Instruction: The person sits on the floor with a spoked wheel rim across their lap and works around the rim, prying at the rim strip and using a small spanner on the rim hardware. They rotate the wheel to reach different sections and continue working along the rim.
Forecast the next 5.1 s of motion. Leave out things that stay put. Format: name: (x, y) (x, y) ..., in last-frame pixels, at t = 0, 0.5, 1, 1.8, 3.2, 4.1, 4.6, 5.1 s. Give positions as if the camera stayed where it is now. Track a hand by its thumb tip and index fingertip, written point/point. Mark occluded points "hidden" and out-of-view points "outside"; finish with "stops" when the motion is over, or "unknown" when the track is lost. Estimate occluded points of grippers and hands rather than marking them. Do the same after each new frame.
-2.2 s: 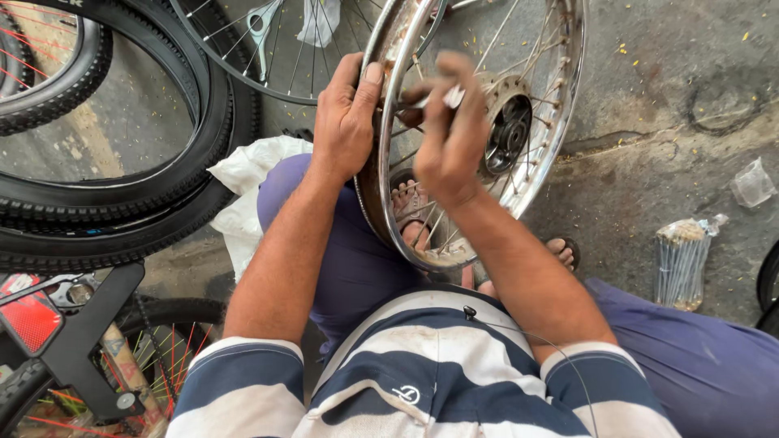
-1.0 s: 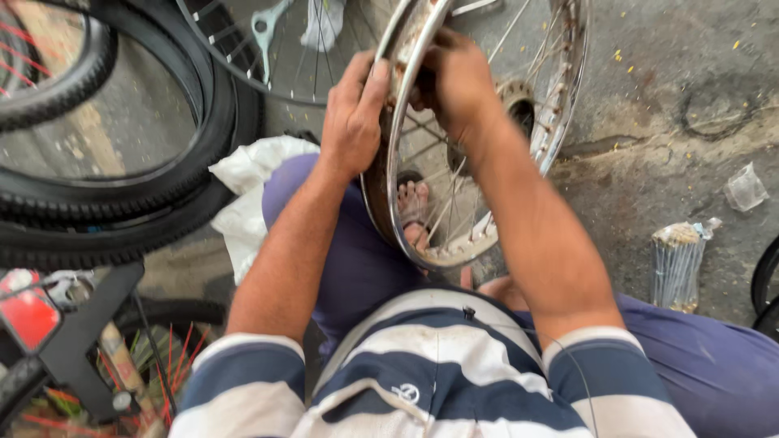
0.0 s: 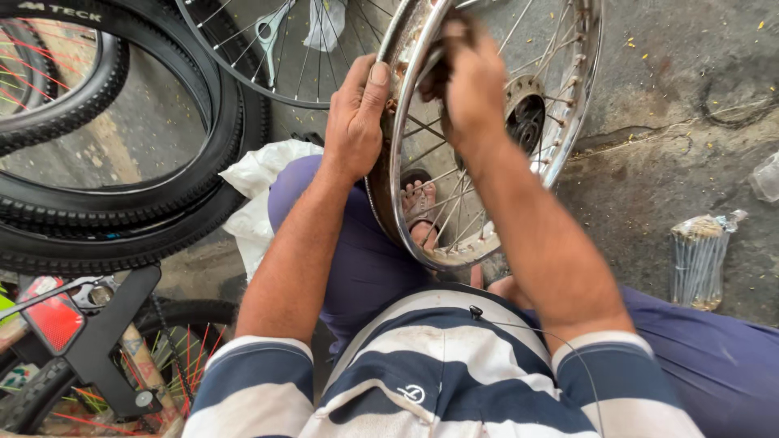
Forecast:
rusty chrome spoked wheel: (487, 112) (486, 115) (485, 121) (634, 242) (624, 238) (623, 234) (625, 214) (617, 226)
small metal spanner: (438, 49) (451, 49) (485, 59) (756, 281) (628, 316) (637, 318) (641, 322) (749, 392)
left hand: (379, 67)/(391, 67) (383, 67)/(392, 64) (397, 68)/(406, 66) (594, 267)/(629, 267) (588, 259)/(618, 260) (599, 263)/(620, 261) (592, 254)/(620, 254) (603, 282)/(641, 278)
right hand: (456, 39)/(440, 27) (457, 36)/(444, 23) (500, 41)/(489, 27) (709, 262)/(754, 257) (629, 307)/(646, 312) (620, 307)/(651, 290) (629, 301)/(640, 298) (722, 340)/(734, 328)

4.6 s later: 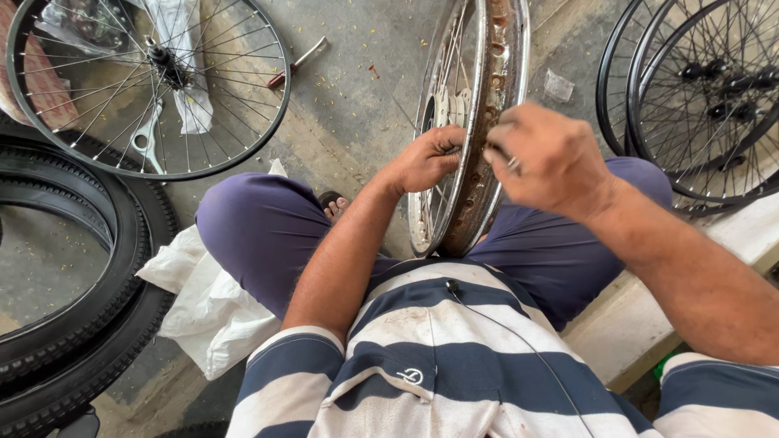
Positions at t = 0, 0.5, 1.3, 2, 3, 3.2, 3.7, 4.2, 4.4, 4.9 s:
rusty chrome spoked wheel: (470, 119) (469, 128) (463, 130) (464, 129) (453, 103) (426, 125) (383, 113) (383, 109) (381, 106) (384, 100)
small metal spanner: (504, 156) (585, 157) (537, 168) (542, 167) (527, 108) (480, 119) (402, 67) (354, 100) (363, 88) (344, 66)
left hand: (469, 160)/(486, 149) (487, 173)/(506, 154) (495, 167)/(501, 152) (491, 168)/(500, 149) (445, 134)/(433, 128) (403, 89)/(403, 97) (320, 72)/(305, 73) (312, 75)/(302, 77) (310, 77)/(297, 77) (318, 82)/(302, 81)
right hand: (489, 146)/(493, 140) (551, 136)/(550, 123) (521, 155)/(534, 146) (515, 160)/(537, 144) (509, 106)/(526, 84) (475, 121)/(475, 112) (386, 60)/(379, 50) (352, 108)/(352, 98) (359, 77)/(349, 72) (344, 38)/(325, 40)

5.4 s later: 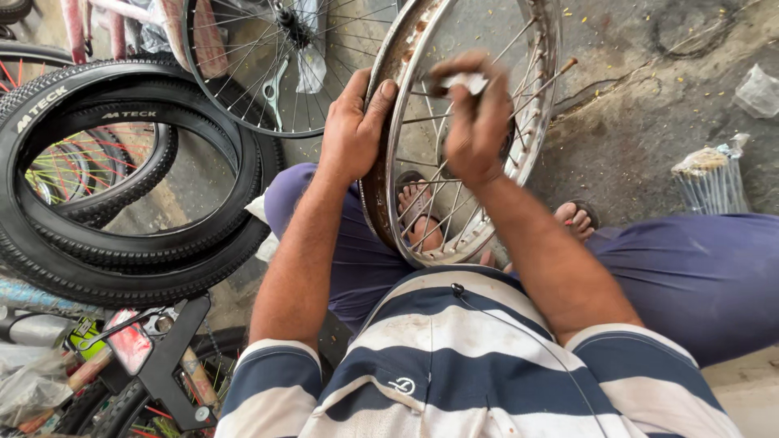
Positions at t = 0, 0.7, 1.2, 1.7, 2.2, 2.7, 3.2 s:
rusty chrome spoked wheel: (463, 119) (481, 114) (470, 115) (470, 118) (489, 130) (530, 174) (523, 175)
small metal spanner: (458, 83) (501, 50) (450, 103) (439, 56) (577, 43) (626, 122) (597, 150)
left hand: (389, 83)/(386, 74) (421, 81)/(420, 66) (395, 71)/(404, 70) (399, 79)/(405, 71) (466, 101)/(499, 93) (552, 149)/(563, 123) (561, 152)/(570, 129)
right hand: (461, 74)/(453, 60) (518, 40)/(514, 26) (447, 104)/(456, 90) (438, 35)/(427, 30) (561, 43)/(562, 37) (585, 123)/(591, 108) (563, 148)/(582, 135)

